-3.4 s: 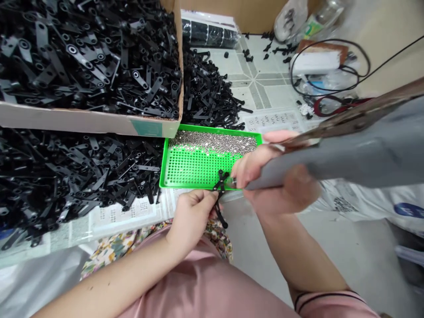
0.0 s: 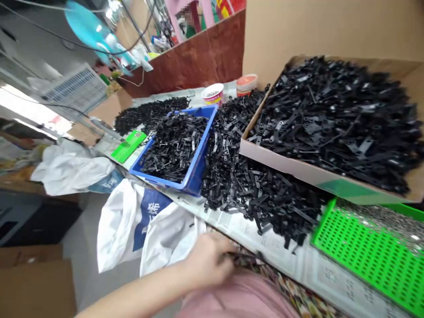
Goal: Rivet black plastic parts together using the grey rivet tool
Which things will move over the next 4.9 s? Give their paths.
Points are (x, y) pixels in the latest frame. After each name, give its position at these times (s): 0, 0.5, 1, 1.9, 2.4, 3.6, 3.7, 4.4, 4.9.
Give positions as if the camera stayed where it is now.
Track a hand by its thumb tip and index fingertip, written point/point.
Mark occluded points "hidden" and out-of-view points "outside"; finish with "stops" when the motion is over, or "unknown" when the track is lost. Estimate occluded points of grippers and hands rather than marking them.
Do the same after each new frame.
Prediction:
black plastic scissor linkage: hidden hidden hidden (247, 219) (248, 227) (234, 237) (242, 233) (261, 233) (281, 241)
left hand: (233, 268)/(248, 264) (194, 128)/(191, 133) (169, 125)/(178, 129) (248, 228)/(245, 236) (246, 233)/(245, 244) (243, 233)/(247, 237) (248, 232)/(252, 222) (263, 235)/(268, 227) (288, 237)/(284, 231)

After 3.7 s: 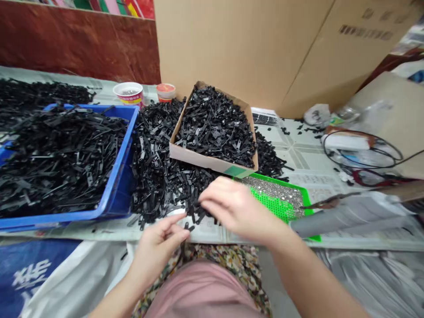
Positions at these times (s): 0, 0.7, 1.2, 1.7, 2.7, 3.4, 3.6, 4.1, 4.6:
black plastic scissor linkage: (185, 233) (199, 225) (213, 223) (223, 215) (231, 225) (238, 229) (253, 229) (254, 231) (260, 238)
left hand: (190, 230)/(191, 219) (201, 226)/(203, 217) (217, 217)/(214, 214) (226, 206)/(220, 203) (233, 217)/(229, 213) (248, 225)/(243, 228) (261, 233)/(257, 234) (263, 233)/(259, 231) (264, 229)/(263, 237)
right hand: (204, 208)/(201, 211) (210, 212)/(205, 219) (250, 150)/(240, 152) (245, 163)/(241, 160) (236, 214)/(238, 199) (268, 231)/(268, 209) (272, 232)/(273, 207) (256, 213)/(247, 210) (334, 234)/(322, 211)

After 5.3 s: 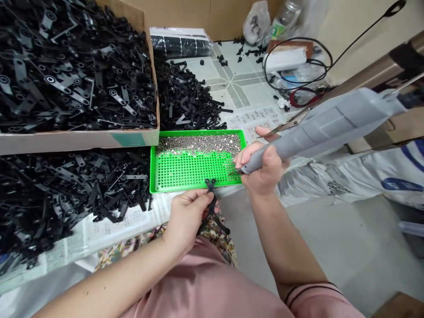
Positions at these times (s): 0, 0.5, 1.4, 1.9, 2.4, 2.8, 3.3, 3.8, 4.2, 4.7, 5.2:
grey rivet tool: (321, 125) (318, 133) (266, 156) (244, 159) hidden (303, 113) (306, 121) (266, 148) (256, 151) (246, 154) (255, 154)
black plastic scissor linkage: (212, 206) (212, 205) (212, 204) (211, 204) (211, 203) (212, 197) stops
left hand: (215, 193)/(217, 199) (214, 193)/(216, 199) (214, 190)/(215, 204) (213, 190)/(215, 205) (212, 188)/(213, 206) (212, 187)/(214, 200) stops
right hand: (266, 146)/(258, 131) (269, 150)/(262, 136) (276, 154)/(257, 141) (259, 160)/(244, 145) (237, 178)/(226, 156) (253, 136)/(254, 124) (260, 139)/(260, 127) (259, 151)/(251, 138) (253, 156)/(250, 141) (248, 163)/(246, 142) (268, 160)/(249, 137)

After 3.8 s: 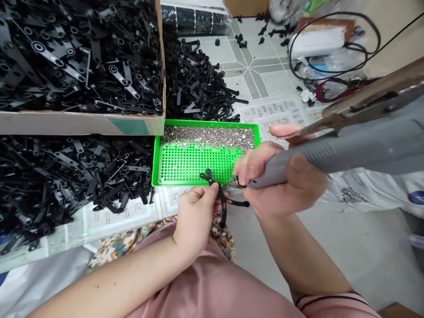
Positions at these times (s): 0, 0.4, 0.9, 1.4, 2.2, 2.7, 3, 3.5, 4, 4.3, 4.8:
grey rivet tool: (341, 155) (331, 158) (324, 162) (336, 168) (360, 93) (364, 97) (351, 132) (317, 152) (311, 174) (367, 124) (365, 95)
left hand: (219, 183)/(223, 197) (219, 185)/(223, 198) (218, 184)/(224, 197) (218, 184)/(221, 201) (223, 190)/(228, 200) (222, 189)/(226, 203) (224, 188)/(226, 205) (223, 189)/(224, 206) (221, 189)/(221, 209) (223, 188)/(223, 204) (227, 196)/(221, 201)
right hand: (293, 152)/(282, 135) (284, 158)/(280, 138) (277, 167)/(275, 140) (311, 167)/(281, 133) (286, 120)/(274, 111) (289, 125)/(278, 113) (364, 122)/(319, 112) (323, 157)/(269, 130) (280, 201)/(248, 157) (335, 122)/(326, 96) (292, 119)/(279, 109)

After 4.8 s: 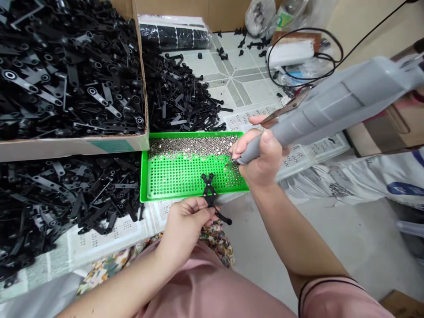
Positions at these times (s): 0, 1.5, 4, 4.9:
grey rivet tool: (325, 110) (277, 193) (224, 203) (224, 203)
right hand: (267, 132)/(256, 122) (296, 192)/(259, 161) (3, 285)/outside outside

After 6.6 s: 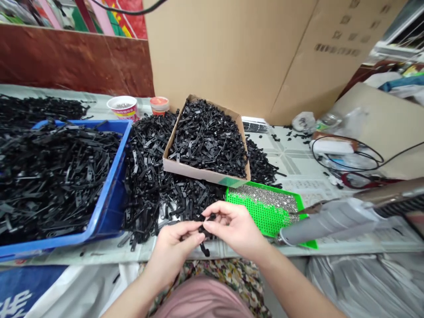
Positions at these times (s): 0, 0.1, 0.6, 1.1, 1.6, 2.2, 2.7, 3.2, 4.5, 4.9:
grey rivet tool: (331, 223) (331, 223) (331, 223) (331, 223) (331, 223) (331, 223) (331, 223) (331, 223) (409, 241) (378, 230)
black plastic scissor linkage: (202, 234) (201, 231) (212, 232) (217, 228) (224, 239) (231, 250) (238, 272) (253, 266) (283, 254) (282, 256)
left hand: (205, 235)/(207, 235) (204, 234)/(206, 233) (216, 225)/(214, 226) (221, 223)/(218, 215) (231, 236)/(226, 224) (237, 245)/(235, 232) (248, 265)/(249, 250) (259, 248)/(256, 252) (283, 240)/(279, 248) (282, 240)/(279, 249)
right hand: (203, 224)/(202, 219) (204, 226)/(202, 223) (208, 145)/(204, 139) (225, 216)/(224, 212) (235, 219)/(225, 211) (238, 225)/(229, 221) (244, 231)/(234, 230) (304, 238)/(297, 222) (364, 229)/(349, 219) (382, 230)/(336, 202)

